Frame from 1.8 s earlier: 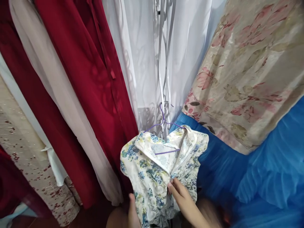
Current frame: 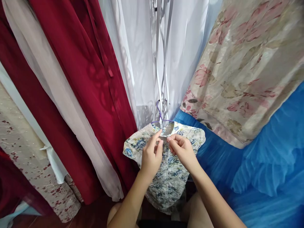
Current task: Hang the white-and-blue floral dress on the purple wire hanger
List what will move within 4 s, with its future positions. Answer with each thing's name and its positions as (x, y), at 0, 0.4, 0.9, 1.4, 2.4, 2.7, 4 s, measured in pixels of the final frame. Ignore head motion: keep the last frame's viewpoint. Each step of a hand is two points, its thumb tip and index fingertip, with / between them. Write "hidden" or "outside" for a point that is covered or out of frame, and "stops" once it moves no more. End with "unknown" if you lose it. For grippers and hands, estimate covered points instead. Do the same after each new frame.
white-and-blue floral dress: (165, 168) (160, 159) (170, 160) (181, 169) (196, 192) (193, 167) (161, 160)
left hand: (163, 144)/(164, 135) (140, 125)/(141, 125) unknown
right hand: (168, 137)/(170, 144) (167, 147)/(171, 154) (165, 162)/(168, 169) (186, 181)/(189, 189) (218, 182)/(217, 177) (209, 129)/(211, 127) (186, 135)/(182, 139)

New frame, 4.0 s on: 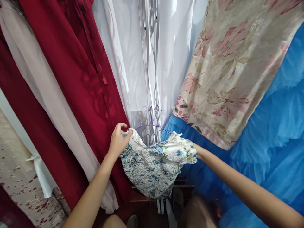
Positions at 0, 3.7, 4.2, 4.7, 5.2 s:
white-and-blue floral dress: (154, 165) (155, 171) (162, 162) (159, 170) (166, 176)
left hand: (130, 131)/(127, 127) (145, 194)/(140, 190) (164, 191)/(167, 191) (176, 202)/(180, 206) (159, 144)/(161, 145)
right hand: (177, 139)/(174, 143) (164, 183)/(169, 198) (167, 188)/(167, 200) (171, 131)/(165, 138) (164, 146)/(164, 153)

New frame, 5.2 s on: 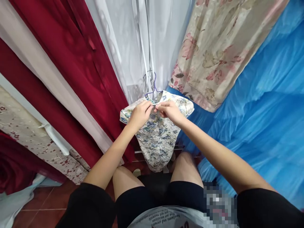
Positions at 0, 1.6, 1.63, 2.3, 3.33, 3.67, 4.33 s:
white-and-blue floral dress: (158, 130) (163, 132) (164, 133) (172, 153) (164, 154) (165, 142) (156, 132)
left hand: (152, 106)/(154, 108) (139, 125)/(143, 133) (141, 126)/(144, 134) (163, 146)/(167, 147) (153, 162)/(152, 156) (127, 134)/(128, 132) (130, 106)/(132, 106)
right hand: (156, 108)/(156, 113) (170, 135)/(171, 143) (172, 137)/(174, 144) (171, 157)/(170, 158) (174, 158)/(175, 154) (175, 129)/(169, 121) (175, 124)/(172, 106)

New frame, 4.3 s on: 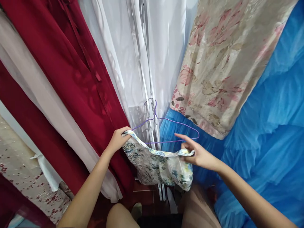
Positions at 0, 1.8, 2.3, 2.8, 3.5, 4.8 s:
white-and-blue floral dress: (159, 166) (154, 177) (152, 169) (151, 164) (151, 164) (155, 163)
purple wire hanger: (157, 127) hidden hidden (152, 126) (144, 122) (144, 122)
right hand: (181, 158)/(175, 134) (204, 206)/(176, 175) (207, 190)/(186, 176) (174, 175)/(173, 183) (156, 173)/(161, 181) (156, 134)/(159, 139)

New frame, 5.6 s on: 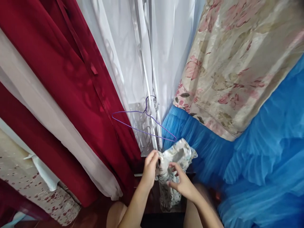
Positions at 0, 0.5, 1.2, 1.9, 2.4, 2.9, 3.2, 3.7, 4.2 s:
white-and-blue floral dress: (173, 168) (193, 190) (156, 165) (159, 151) (122, 197) (163, 163) (166, 167) (157, 164) (158, 165)
purple wire hanger: (145, 122) (145, 122) (145, 122) (145, 122) (115, 156) (165, 114) (153, 130) (159, 124) (159, 124)
left hand: (160, 153)/(161, 157) (179, 194)/(173, 193) (119, 149)/(117, 149) (134, 128)/(130, 132) (136, 123)/(144, 138) unknown
right hand: (169, 181)/(168, 167) (197, 171)/(198, 171) (172, 127)/(165, 123) (183, 118)/(189, 123) (165, 149)/(161, 146) (206, 127)/(201, 129) (199, 134)/(194, 136) (160, 175)/(162, 181) (157, 181)/(160, 190)

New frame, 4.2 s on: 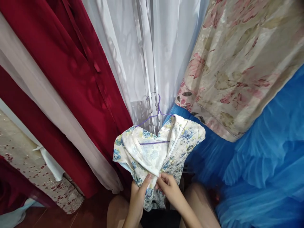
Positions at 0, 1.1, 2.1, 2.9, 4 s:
white-and-blue floral dress: (157, 161) (159, 164) (178, 157) (181, 194) (166, 161)
left hand: (149, 174)/(143, 167) (159, 145)/(160, 138) (142, 146)/(142, 147) (157, 196)/(153, 192) (141, 132)/(143, 131)
right hand: (154, 177)/(157, 186) (161, 129)/(161, 137) (185, 161)/(185, 170) (194, 199)/(192, 191) (193, 128)/(193, 125)

